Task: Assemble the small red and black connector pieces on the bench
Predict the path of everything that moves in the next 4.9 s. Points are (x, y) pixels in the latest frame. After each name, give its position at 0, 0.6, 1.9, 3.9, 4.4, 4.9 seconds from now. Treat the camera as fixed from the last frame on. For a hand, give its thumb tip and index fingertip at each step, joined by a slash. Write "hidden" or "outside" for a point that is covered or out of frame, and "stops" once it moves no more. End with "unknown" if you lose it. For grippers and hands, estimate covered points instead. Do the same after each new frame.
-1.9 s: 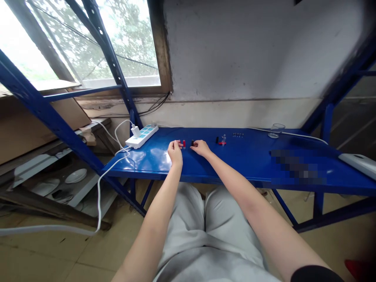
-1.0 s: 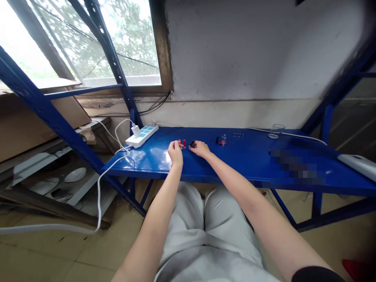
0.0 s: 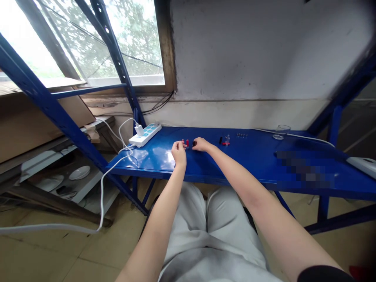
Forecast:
red connector: (226, 144) (226, 144) (226, 144) hidden (217, 145) (218, 148)
left hand: (181, 143)/(184, 144) (180, 143)/(183, 144) (224, 148)/(227, 140) unknown
right hand: (193, 149)/(193, 148) (190, 149)/(192, 148) (236, 144)/(235, 142) (240, 144)/(240, 144) (233, 147)/(233, 148) (226, 151)/(226, 152)

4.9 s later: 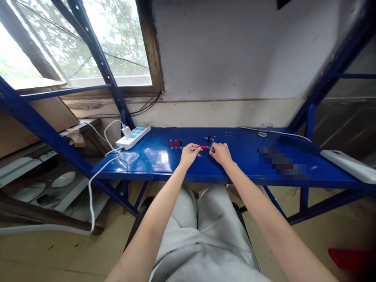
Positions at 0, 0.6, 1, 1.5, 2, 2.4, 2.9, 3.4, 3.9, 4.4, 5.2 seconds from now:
red connector: (203, 147) (204, 150) (203, 148) (187, 143) (184, 143) stops
black connector: (209, 139) (209, 139) (209, 139) (209, 139) (209, 139) (209, 139) (209, 139) (209, 139) (206, 141) (204, 145) (201, 147)
left hand: (201, 147)/(199, 147) (204, 151)/(202, 150) (199, 147)/(198, 146) (176, 143)/(180, 145) (178, 144)/(181, 145) (177, 145)/(180, 145) (185, 144)/(187, 146) (197, 149)/(198, 153) (197, 150)/(199, 154) (199, 149)/(200, 151) (200, 150)/(201, 149)
right hand: (212, 150)/(212, 151) (210, 150)/(209, 151) (202, 150)/(203, 150) (188, 148)/(189, 148) (184, 148)/(185, 148) (183, 149)/(184, 147) (207, 149)/(206, 149) (206, 141)/(212, 136) (206, 139)/(208, 138) (206, 144)/(204, 142) (202, 149)/(200, 145)

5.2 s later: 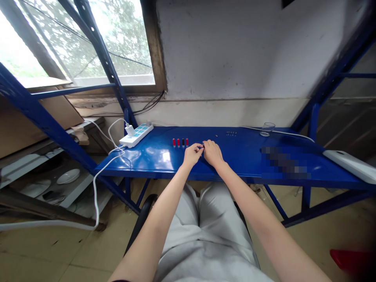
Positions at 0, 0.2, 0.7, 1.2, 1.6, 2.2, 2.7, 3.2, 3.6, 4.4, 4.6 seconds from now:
left hand: (203, 149)/(203, 148) (202, 148)/(201, 148) (198, 145)/(197, 146) (199, 145)/(198, 146) (200, 145)/(198, 146) (200, 144)/(196, 146) (203, 146)/(199, 144) (205, 149)/(203, 146) (203, 147)/(201, 145) (202, 145)/(199, 143) (191, 141)/(192, 142)
right hand: (205, 148)/(203, 144) (205, 148)/(203, 142) (207, 149)/(205, 147) (207, 149)/(205, 148) (208, 149)/(205, 144) (207, 147)/(202, 140) (210, 148)/(203, 139) (209, 151)/(203, 138) (213, 145)/(208, 145) (202, 148)/(202, 147) (197, 145)/(198, 145)

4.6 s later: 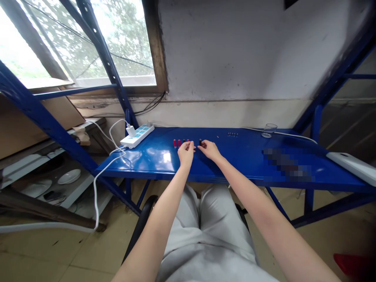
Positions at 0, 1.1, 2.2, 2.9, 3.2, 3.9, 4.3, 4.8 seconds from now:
black connector: (200, 143) (193, 143) (193, 143) (193, 143) (193, 143) (193, 143) (192, 143) (199, 146)
left hand: (193, 142)/(193, 144) (187, 144)/(190, 147) (200, 148)/(201, 153) (199, 148)/(200, 153) (199, 148)/(200, 153) (184, 144)/(187, 146) (184, 144)/(187, 147) (199, 145)/(198, 145)
right hand: (199, 147)/(200, 146) (200, 146)/(200, 144) (209, 148)/(207, 149) (209, 148)/(207, 149) (209, 148)/(207, 149) (195, 149)/(198, 147) (191, 147)/(193, 147) (203, 146)/(199, 144)

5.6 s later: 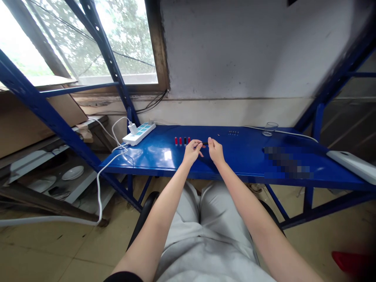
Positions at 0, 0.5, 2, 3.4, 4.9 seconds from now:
black connector: (204, 145) (203, 144) (205, 142) (203, 143) (213, 136)
small metal connector pin: hidden hidden (201, 141) (205, 138) (216, 133)
right hand: (210, 139)/(210, 148) (208, 139)/(210, 149) (206, 141)/(206, 143) (201, 144)/(203, 145) (213, 137)/(213, 137)

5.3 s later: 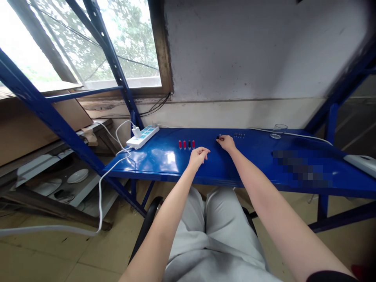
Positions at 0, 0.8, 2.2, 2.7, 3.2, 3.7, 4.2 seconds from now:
left hand: (208, 150)/(210, 152) (207, 151)/(210, 152) (184, 144)/(190, 148) (183, 146)/(188, 149) (183, 145)/(188, 149) (172, 143)/(171, 141) (176, 146)/(177, 143)
right hand: (217, 140)/(218, 140) (220, 142)/(221, 143) (213, 144)/(212, 143) (192, 150)/(193, 147) (194, 149)/(193, 148) (195, 149)/(191, 146) (198, 151)/(194, 152)

